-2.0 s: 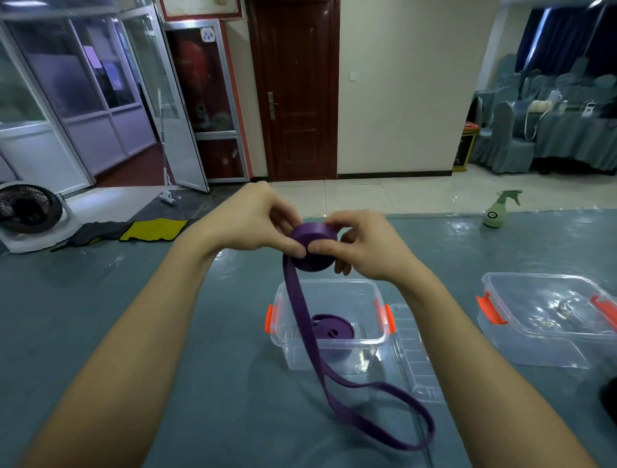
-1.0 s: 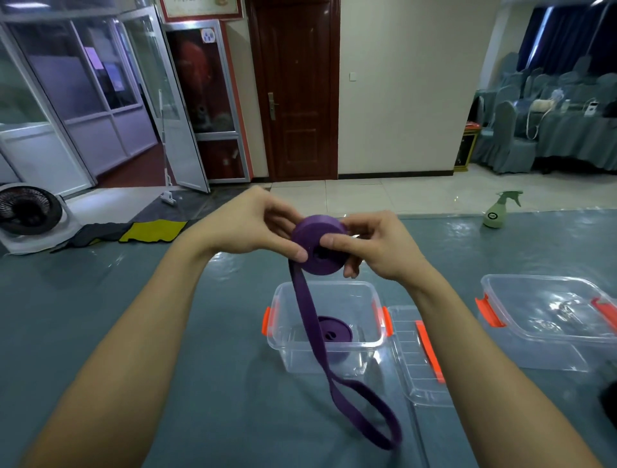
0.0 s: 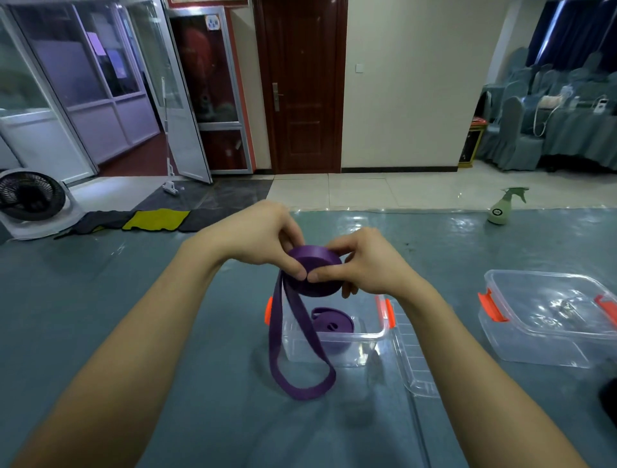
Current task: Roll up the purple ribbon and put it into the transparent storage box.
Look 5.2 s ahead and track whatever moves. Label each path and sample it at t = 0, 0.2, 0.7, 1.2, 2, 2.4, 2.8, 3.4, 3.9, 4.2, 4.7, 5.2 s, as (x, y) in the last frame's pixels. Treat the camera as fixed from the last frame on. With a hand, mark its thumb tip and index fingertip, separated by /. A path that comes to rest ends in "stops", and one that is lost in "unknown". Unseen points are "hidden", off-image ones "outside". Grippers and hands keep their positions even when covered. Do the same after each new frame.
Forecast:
purple ribbon: (314, 270) (317, 260) (311, 276) (308, 283) (316, 279) (310, 287) (305, 281) (325, 309) (346, 322) (326, 323) (303, 327) (301, 349)
left hand: (304, 278)/(303, 262) (303, 266)/(306, 247) (301, 283)/(304, 264) (303, 284)/(308, 265) (298, 284)/(304, 266) (302, 286)/(310, 266) (298, 282)/(302, 264) (276, 363)/(277, 338) (231, 325)/(249, 323) (222, 335)/(237, 351) (295, 342)/(295, 323) (291, 353)/(284, 337)
right hand: (309, 274)/(314, 263) (319, 263)/(322, 252) (310, 284)/(316, 266) (304, 290)/(311, 276) (306, 294)/(317, 283) (308, 295)/(315, 284) (306, 319)/(313, 242) (328, 331)/(342, 280) (348, 344)/(360, 294) (333, 344)/(335, 296) (316, 347)/(305, 301) (299, 365)/(312, 352)

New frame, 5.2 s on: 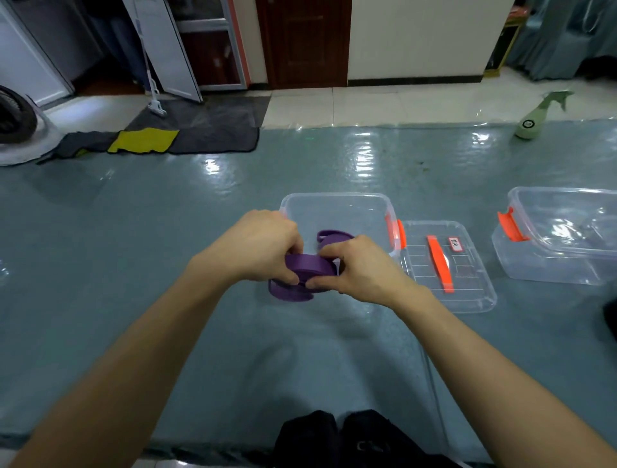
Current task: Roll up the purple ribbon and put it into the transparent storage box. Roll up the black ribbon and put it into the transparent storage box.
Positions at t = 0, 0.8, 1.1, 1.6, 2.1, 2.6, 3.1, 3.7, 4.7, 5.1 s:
purple ribbon: (308, 270) (312, 266) (320, 254) (316, 254) (321, 237) (336, 218) (337, 237) (332, 251) (340, 249) (335, 246)
clear lid with orange handle: (442, 264) (442, 264) (442, 264) (442, 264) (442, 264) (442, 264) (442, 264) (442, 264) (442, 268) (483, 290)
left hand: (297, 274)/(290, 258) (300, 275)/(288, 261) (304, 265)/(306, 244) (321, 254)/(313, 242) (320, 198)/(311, 199) (323, 200)/(321, 182) (333, 227)/(330, 218) (327, 249)/(325, 233) (346, 248)/(335, 252) (434, 200)/(422, 199)
right hand: (307, 285)/(320, 272) (312, 289)/(316, 260) (322, 260)/(330, 253) (324, 271)/(326, 235) (325, 241)/(331, 238) (339, 209)/(340, 219) (335, 255)/(358, 229) (340, 267)/(353, 241) (431, 267)/(448, 270) (479, 288)/(502, 301)

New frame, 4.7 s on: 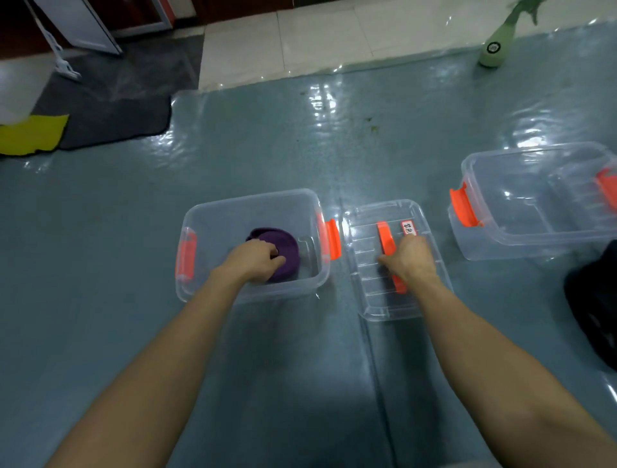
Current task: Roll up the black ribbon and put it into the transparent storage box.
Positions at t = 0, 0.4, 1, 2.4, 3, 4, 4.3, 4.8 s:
clear lid with orange handle: (393, 258) (433, 306) (249, 223) (252, 241) (258, 238) stops
wide black ribbon: hidden outside outside outside outside (591, 307) outside (606, 331)
left hand: (280, 257)/(270, 261) (365, 201)/(353, 195) (181, 246)/(172, 251) (195, 268)/(188, 261) (482, 300)/(472, 277) (531, 340)/(506, 298) (600, 333)/(575, 291) outside
right hand: (381, 260)/(398, 264) (421, 311)/(447, 327) (322, 218)/(326, 217) (316, 243)/(322, 217) (563, 298)/(564, 307) outside outside outside

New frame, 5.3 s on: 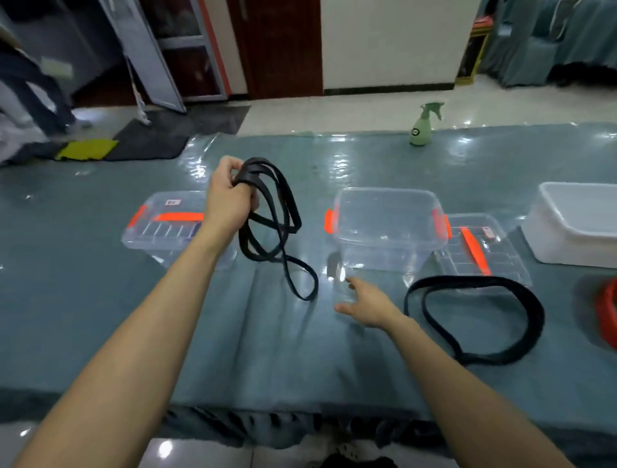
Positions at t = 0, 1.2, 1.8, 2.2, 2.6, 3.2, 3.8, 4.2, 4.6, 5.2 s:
narrow black ribbon: (268, 217) (260, 321) (159, 274) (118, 243) (140, 72) outside (373, 213) (379, 231) (394, 222) (406, 216)
left hand: (245, 192)/(249, 177) (264, 324)/(269, 300) (80, 230)/(85, 234) (96, 246)/(90, 254) (182, 80)/(203, 90) outside (382, 186)/(386, 175) (379, 220)/(378, 215) (381, 223)/(383, 210) (387, 221)/(388, 214)
right hand: (335, 308)/(347, 278) (279, 287)/(288, 256) (202, 210)/(195, 193) (116, 85)/(91, 52) outside outside (380, 156)/(376, 164) (405, 212)/(392, 225) (417, 204)/(406, 211) (410, 230)/(399, 215)

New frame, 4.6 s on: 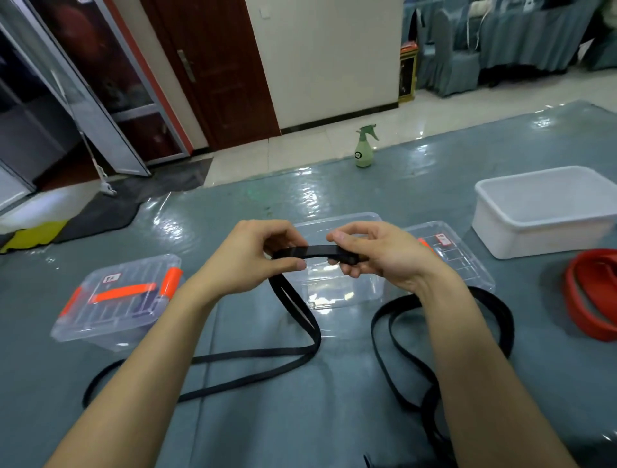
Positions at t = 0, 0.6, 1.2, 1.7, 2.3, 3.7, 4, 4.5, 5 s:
narrow black ribbon: (304, 265) (318, 256) (314, 252) (325, 234) (322, 235) (313, 267) (325, 229) (307, 274) (324, 231)
left hand: (303, 265)/(301, 251) (311, 260)/(310, 253) (304, 256)/(303, 247) (312, 253)/(308, 237) (317, 247)/(316, 229) (306, 271)/(309, 243) (313, 252)/(314, 232) (311, 276)/(302, 264) (321, 249)/(319, 232)
right hand: (335, 237)/(330, 245) (338, 265)/(325, 251) (329, 267)/(335, 259) (331, 248)/(337, 235) (324, 246)/(329, 238) (313, 274)/(322, 269) (332, 237)/(336, 229) (305, 280)/(312, 271) (334, 239)/(337, 236)

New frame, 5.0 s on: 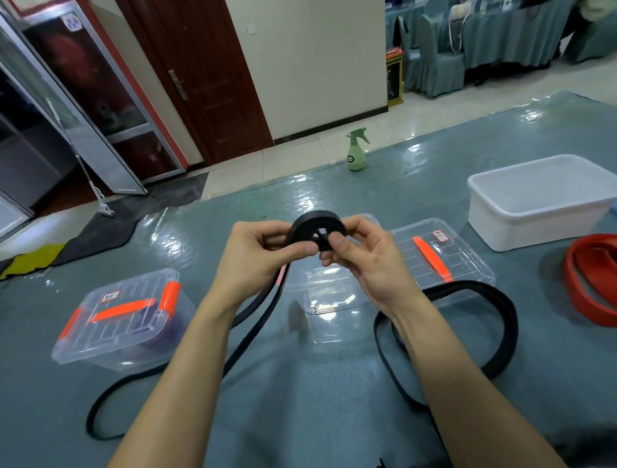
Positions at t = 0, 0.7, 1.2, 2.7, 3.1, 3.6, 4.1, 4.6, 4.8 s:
narrow black ribbon: (317, 232) (307, 263) (290, 297) (291, 257) (277, 304) (299, 251) (284, 313) (303, 266) (295, 277)
left hand: (316, 250)/(312, 233) (303, 285)/(302, 264) (289, 300)/(287, 286) (280, 263)/(278, 246) (285, 307)/(279, 297) (281, 266)/(280, 248) (272, 311)/(275, 301) (289, 275)/(287, 252) (282, 281)/(282, 265)
right hand: (327, 239)/(330, 236) (312, 270)/(325, 267) (292, 303)/(296, 286) (305, 266)/(305, 257) (282, 315)/(286, 304) (307, 263)/(309, 255) (288, 316)/(298, 309) (312, 272)/(315, 266) (300, 293)/(301, 278)

